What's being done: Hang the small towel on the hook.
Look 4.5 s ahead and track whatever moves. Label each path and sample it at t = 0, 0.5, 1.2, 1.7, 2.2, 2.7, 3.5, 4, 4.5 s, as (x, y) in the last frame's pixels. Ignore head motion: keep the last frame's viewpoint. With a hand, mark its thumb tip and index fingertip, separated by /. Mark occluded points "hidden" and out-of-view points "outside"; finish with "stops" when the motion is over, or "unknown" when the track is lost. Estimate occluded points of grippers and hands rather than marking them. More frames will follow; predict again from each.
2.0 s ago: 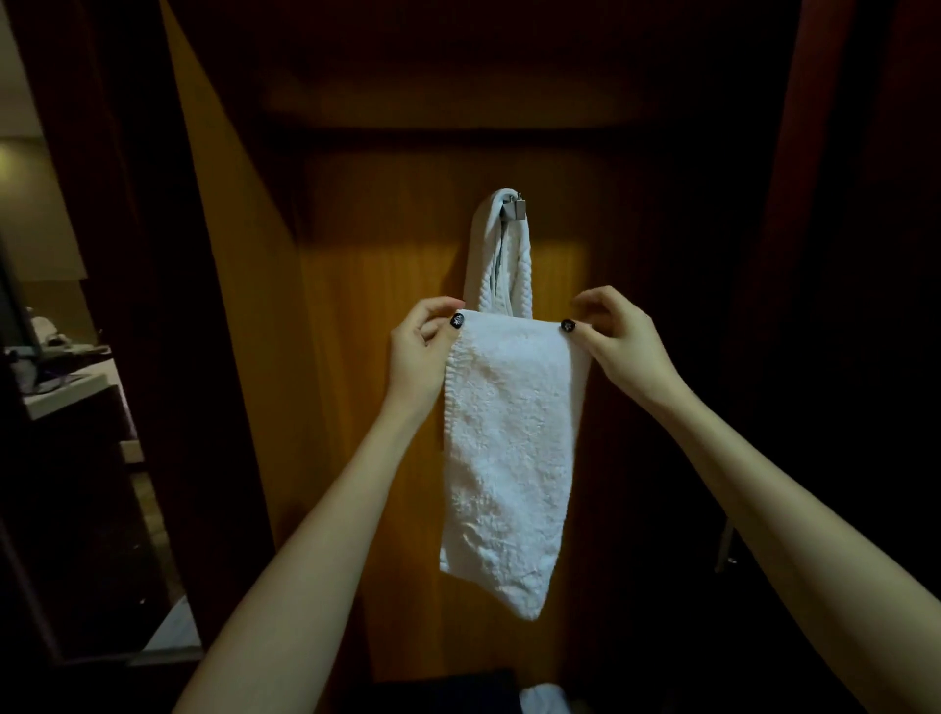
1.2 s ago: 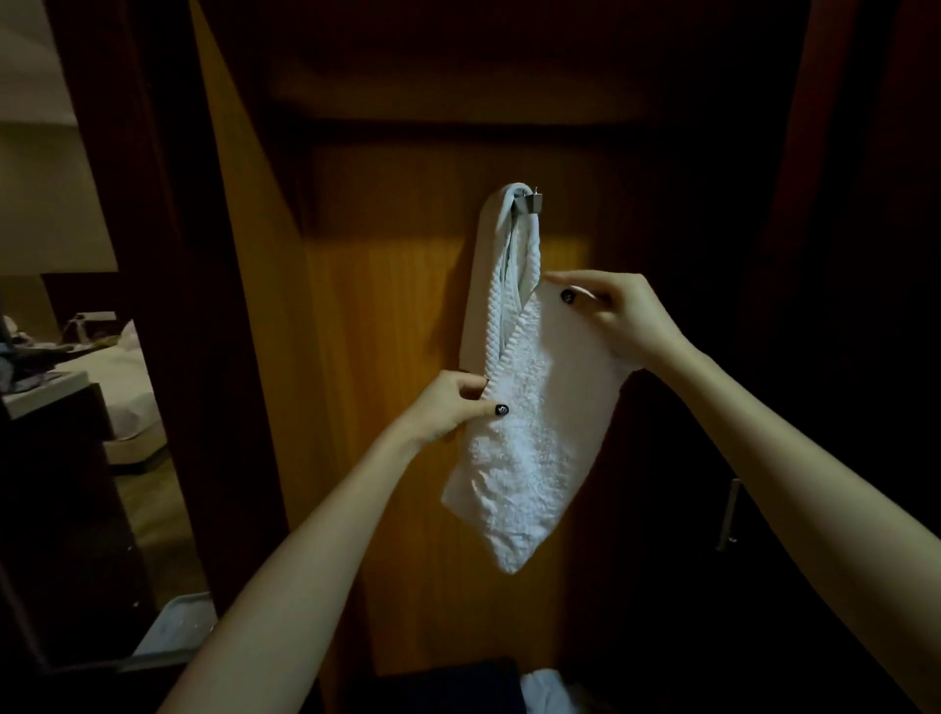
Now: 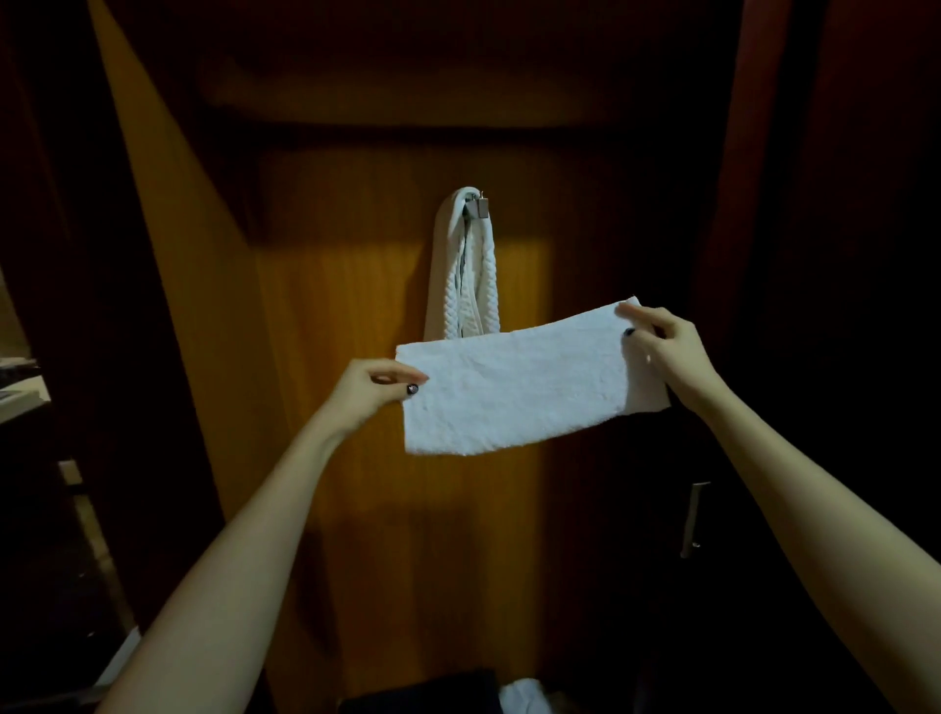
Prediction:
small white terry towel: (526, 386) (518, 351) (528, 378) (521, 384) (504, 384) (497, 363) (484, 369) (469, 374) (454, 358)
left hand: (415, 388)/(425, 367) (397, 359)/(384, 301) (404, 381)/(420, 353) (401, 362)/(416, 346) (389, 376)/(393, 348) (379, 361)/(387, 330) (368, 381)/(369, 371) (365, 375)/(367, 359) (350, 354)/(347, 338)
right hand: (629, 329)/(612, 309) (623, 346)/(622, 296) (631, 327)/(621, 317) (625, 338)/(602, 320) (606, 362)/(592, 344) (605, 334)/(602, 331) (585, 338)/(578, 325) (586, 343)/(579, 335) (596, 351)/(591, 336)

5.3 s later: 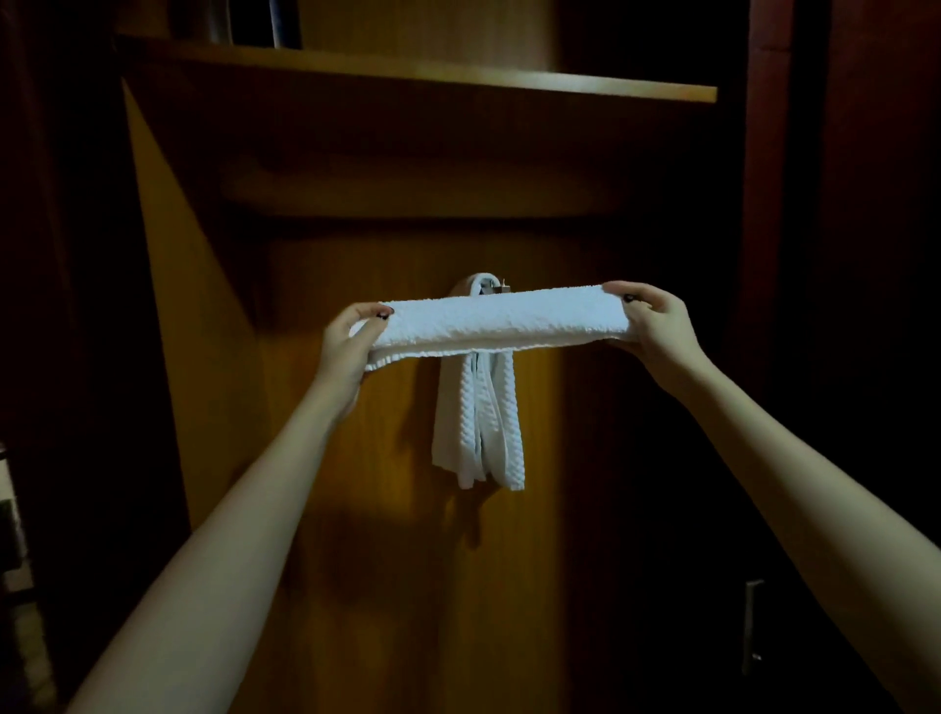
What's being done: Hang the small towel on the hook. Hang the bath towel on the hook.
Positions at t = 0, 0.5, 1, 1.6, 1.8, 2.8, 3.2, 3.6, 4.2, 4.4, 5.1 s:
small white terry towel: (493, 321) (482, 265) (480, 291) (478, 300) (474, 303) (476, 317) stops
left hand: (381, 318)/(391, 311) (404, 266)/(410, 257) (438, 342)/(440, 330) (480, 373)/(473, 361) (481, 368)/(474, 354) (491, 641)/(476, 589) outside outside outside outside outside
right hand: (623, 305)/(601, 290) (576, 240)/(567, 241) (550, 340)/(540, 335) (524, 357)/(526, 340) (515, 357)/(513, 341) (609, 637)/(608, 577) outside outside outside outside outside

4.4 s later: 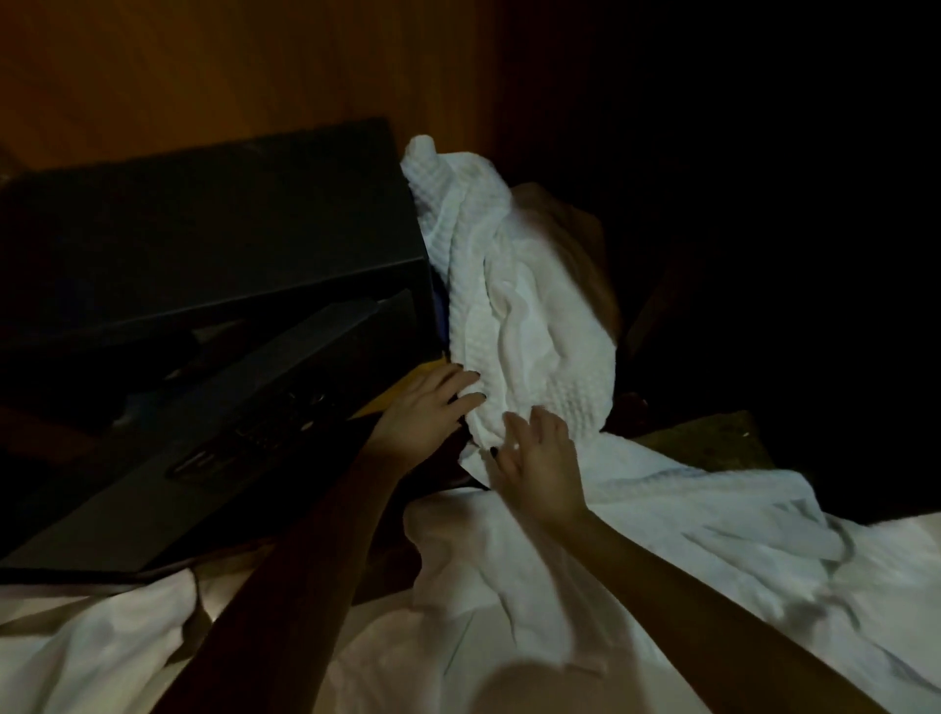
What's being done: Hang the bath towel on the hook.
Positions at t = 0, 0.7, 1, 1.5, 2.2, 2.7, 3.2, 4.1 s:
white embossed waffle bath towel: (518, 306) (535, 179) hidden hidden hidden hidden hidden hidden
left hand: (457, 423)/(472, 400) (580, 251)/(568, 271) unknown
right hand: (495, 452)/(507, 420) (635, 354)/(628, 310) unknown

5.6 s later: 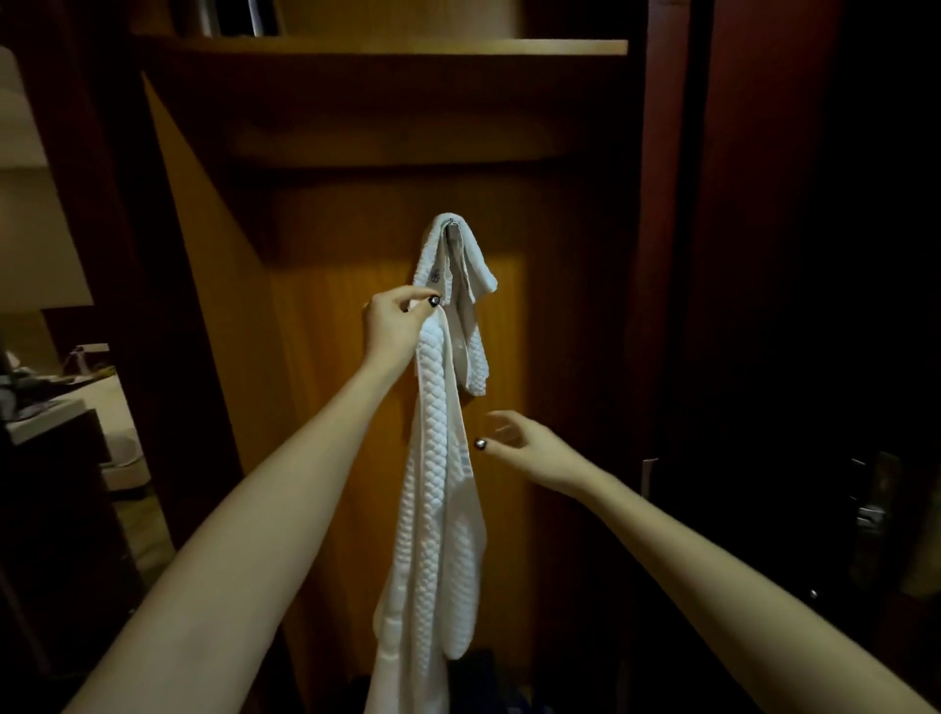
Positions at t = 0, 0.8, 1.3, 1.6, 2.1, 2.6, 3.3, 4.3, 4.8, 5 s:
white embossed waffle bath towel: (431, 523) (509, 531) (532, 513) (534, 525) (499, 521) (515, 528) (518, 532) (498, 525) (505, 532) (514, 534)
left hand: (431, 301)/(437, 291) (402, 311)/(414, 298) (508, 336)/(508, 320) (510, 362)/(503, 335) (502, 347)/(498, 332) (456, 322)/(487, 339) (510, 382)/(505, 349) (475, 387)/(487, 348) (512, 378)/(503, 364) (483, 371)/(500, 372)
right hand: (475, 445)/(485, 417) (540, 364)/(539, 367) (551, 321)/(529, 301) (552, 345)/(524, 323) (512, 401)/(503, 387) (521, 392)/(509, 378) (503, 348)/(529, 368) (495, 388)/(493, 375) (516, 380)/(518, 382) (518, 378)/(524, 386)

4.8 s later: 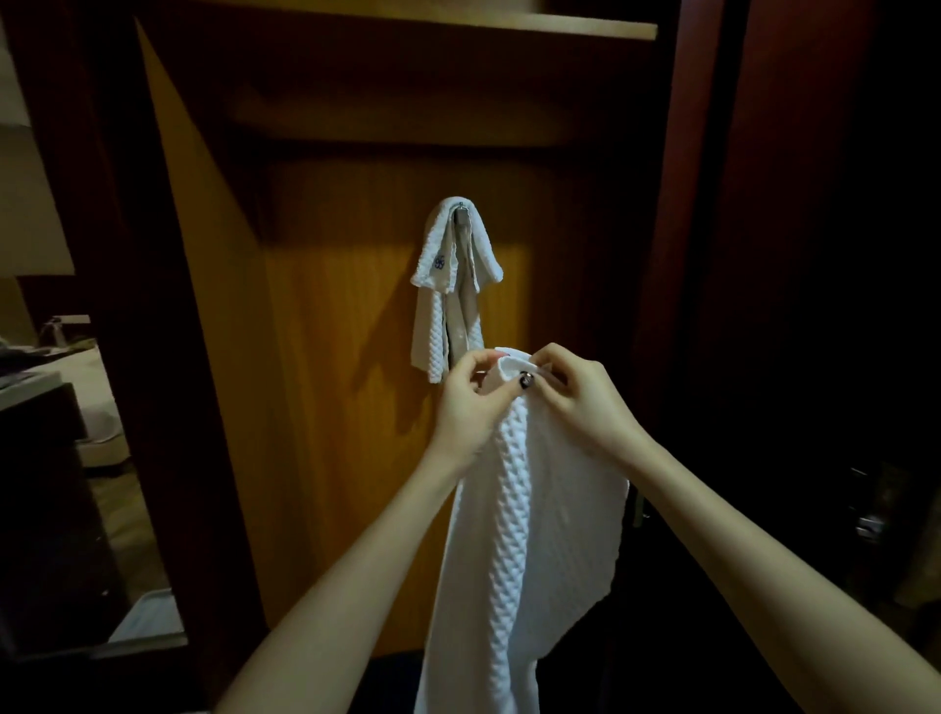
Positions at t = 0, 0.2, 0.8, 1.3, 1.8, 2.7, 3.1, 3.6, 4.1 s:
white embossed waffle bath towel: (512, 533) (521, 535) (520, 532) (486, 512) (507, 538) (601, 536) (535, 518) (567, 529) (611, 548)
left hand: (525, 373)/(517, 357) (496, 364)/(513, 365) (489, 354)/(493, 354) (445, 328)/(441, 332) (423, 341)/(425, 332) (522, 410)/(531, 395) (485, 391)/(493, 371) (550, 426)/(544, 414) (542, 473)/(542, 468)
right hand: (528, 375)/(530, 377) (531, 372)/(536, 381) (542, 427)/(554, 430) (586, 385)/(618, 413) (610, 362)/(624, 370) (604, 303)/(621, 321) (585, 306)/(602, 321) (573, 312)/(589, 326) (629, 302)/(644, 319)

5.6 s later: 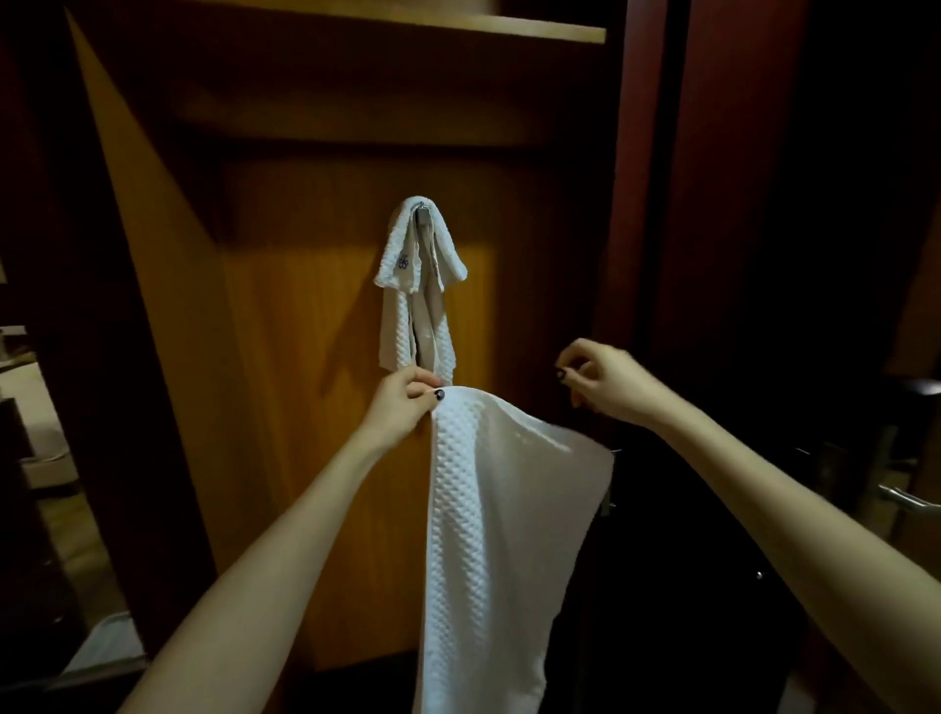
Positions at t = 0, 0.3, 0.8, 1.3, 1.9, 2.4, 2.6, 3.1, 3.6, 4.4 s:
white embossed waffle bath towel: (497, 545) (443, 551) (455, 557) (471, 559) (465, 568) (474, 563) (472, 556) (475, 560) (466, 557) (506, 562)
left hand: (437, 395)/(439, 388) (454, 366)/(458, 365) (436, 367)/(438, 366) (405, 378)/(407, 376) (434, 374)/(437, 369) (451, 369)/(453, 366) (444, 364)/(451, 358) (451, 370)/(458, 357) (449, 360)/(459, 353) (461, 348)/(465, 336)
right hand: (559, 371)/(558, 370) (477, 432)/(496, 384) (448, 462)/(465, 458) (532, 418)/(534, 424) (452, 410)/(464, 404) (454, 383)/(467, 380) (450, 371)/(471, 373) (463, 365)/(483, 367) (498, 407)/(534, 398) (489, 362)/(521, 356)

